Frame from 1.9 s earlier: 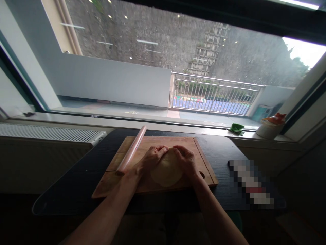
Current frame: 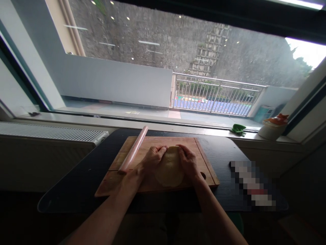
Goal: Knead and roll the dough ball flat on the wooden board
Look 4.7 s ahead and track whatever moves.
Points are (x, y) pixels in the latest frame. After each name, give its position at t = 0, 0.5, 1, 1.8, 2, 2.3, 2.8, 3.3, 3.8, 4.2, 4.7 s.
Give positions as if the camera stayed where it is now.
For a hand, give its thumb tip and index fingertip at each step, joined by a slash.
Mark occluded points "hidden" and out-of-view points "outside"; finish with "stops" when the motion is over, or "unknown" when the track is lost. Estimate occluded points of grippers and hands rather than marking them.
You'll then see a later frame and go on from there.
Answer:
pale flattened dough round: (169, 167) (171, 165) (171, 167) (169, 171) (169, 171) (167, 168) (169, 149) stops
left hand: (167, 152)/(168, 155) (166, 150)/(170, 152) (169, 150)/(171, 148) (169, 150)/(171, 153) unknown
right hand: (181, 149)/(176, 146) (184, 147)/(179, 146) (178, 149)/(178, 145) (173, 152)/(171, 151) (173, 152)/(170, 150) (169, 147)/(168, 147) (176, 137)/(174, 135) (178, 139)/(176, 133) (179, 137)/(175, 138) (178, 139)/(176, 136) (177, 140)/(175, 138)

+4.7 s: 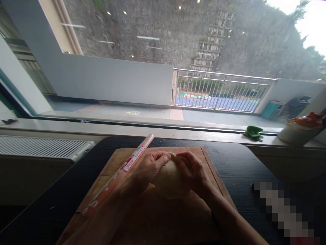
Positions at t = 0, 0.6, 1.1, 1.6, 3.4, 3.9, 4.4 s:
pale flattened dough round: (171, 178) (171, 178) (165, 184) (166, 182) (166, 186) (166, 186) (160, 189)
wooden rolling pin with red label: (125, 169) (125, 169) (125, 169) (125, 169) hidden (170, 165) (184, 170)
left hand: (172, 156)/(176, 160) (173, 158)/(177, 163) (164, 159)/(162, 164) (164, 180)/(163, 156) unknown
right hand: (180, 161)/(177, 157) (182, 159)/(177, 156) (180, 172)/(175, 173) (182, 179)/(175, 164) (196, 157)/(189, 153) (187, 162)/(184, 164) (165, 157)/(165, 162)

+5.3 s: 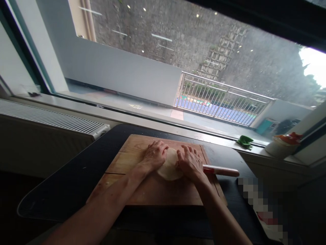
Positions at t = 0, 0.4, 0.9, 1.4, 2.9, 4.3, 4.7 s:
pale flattened dough round: (170, 164) (172, 166) (172, 166) (172, 166) (172, 166) (165, 172) (165, 172)
wooden rolling pin with red label: (206, 169) (205, 164) (205, 162) (204, 159) (207, 164) stops
left hand: (167, 150)/(169, 149) (167, 150)/(169, 150) (167, 150)/(169, 147) (168, 151)/(169, 150) (172, 150)/(169, 148) (170, 152)/(166, 155) (170, 153)/(166, 156)
right hand: (180, 150)/(182, 145) (181, 143)/(183, 141) (183, 141)/(184, 139) (179, 139)/(183, 136) (186, 145)/(189, 140) (184, 152)/(186, 145) (184, 155)/(184, 148)

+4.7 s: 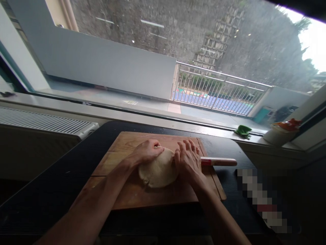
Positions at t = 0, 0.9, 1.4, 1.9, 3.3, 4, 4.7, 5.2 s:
pale flattened dough round: (159, 169) (161, 163) stops
wooden rolling pin with red label: (204, 161) (206, 160) (196, 146) (194, 143) (192, 142) (192, 143) (192, 144) (195, 148)
left hand: (163, 148)/(160, 152) (159, 145)/(158, 147) (161, 147)/(161, 147) (161, 146)/(159, 150) (160, 146)/(159, 149) (160, 144)/(160, 144) (162, 144)/(162, 147) (162, 143)/(163, 147)
right hand: (179, 150)/(179, 142) (182, 141)/(180, 140) (176, 135)/(176, 132) (172, 132)/(173, 127) (169, 133)/(171, 129) (171, 134)/(171, 128) (170, 134)/(169, 128) (180, 140)/(177, 132)

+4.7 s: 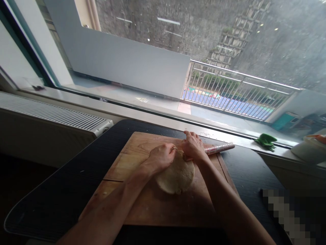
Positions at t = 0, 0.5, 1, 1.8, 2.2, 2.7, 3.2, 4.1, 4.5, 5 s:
pale flattened dough round: (176, 174) (176, 172) (174, 173) (171, 174) (171, 176) (170, 175) (171, 177) stops
wooden rolling pin with red label: (209, 152) (213, 158) (220, 167) (226, 176) (219, 164) (218, 171) (206, 156) (203, 153) (197, 147) (198, 148)
right hand: (185, 138)/(184, 131) (196, 146)/(192, 137) (197, 149)/(195, 143) (197, 147)/(192, 143) (190, 135)/(186, 132) (197, 150)/(193, 152) (185, 145)/(183, 149) (180, 146)/(181, 137) (175, 135)/(176, 129) (178, 137)/(177, 132)

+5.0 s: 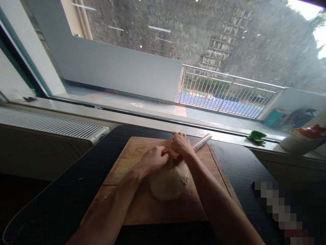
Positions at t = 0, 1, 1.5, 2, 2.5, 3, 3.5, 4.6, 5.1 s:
pale flattened dough round: (169, 180) (169, 175) (175, 176) stops
wooden rolling pin with red label: (194, 148) (210, 163) (217, 167) (217, 169) (220, 176) (220, 176) (218, 167) stops
left hand: (169, 154)/(168, 159) (173, 155)/(171, 158) stops
right hand: (174, 140)/(173, 135) (196, 165)/(190, 161) (190, 147)/(187, 145) (190, 150)/(189, 143) (189, 164)/(187, 158) (190, 166)/(188, 159) (196, 147)/(193, 148) (188, 151)/(187, 143) (187, 154)/(185, 147)

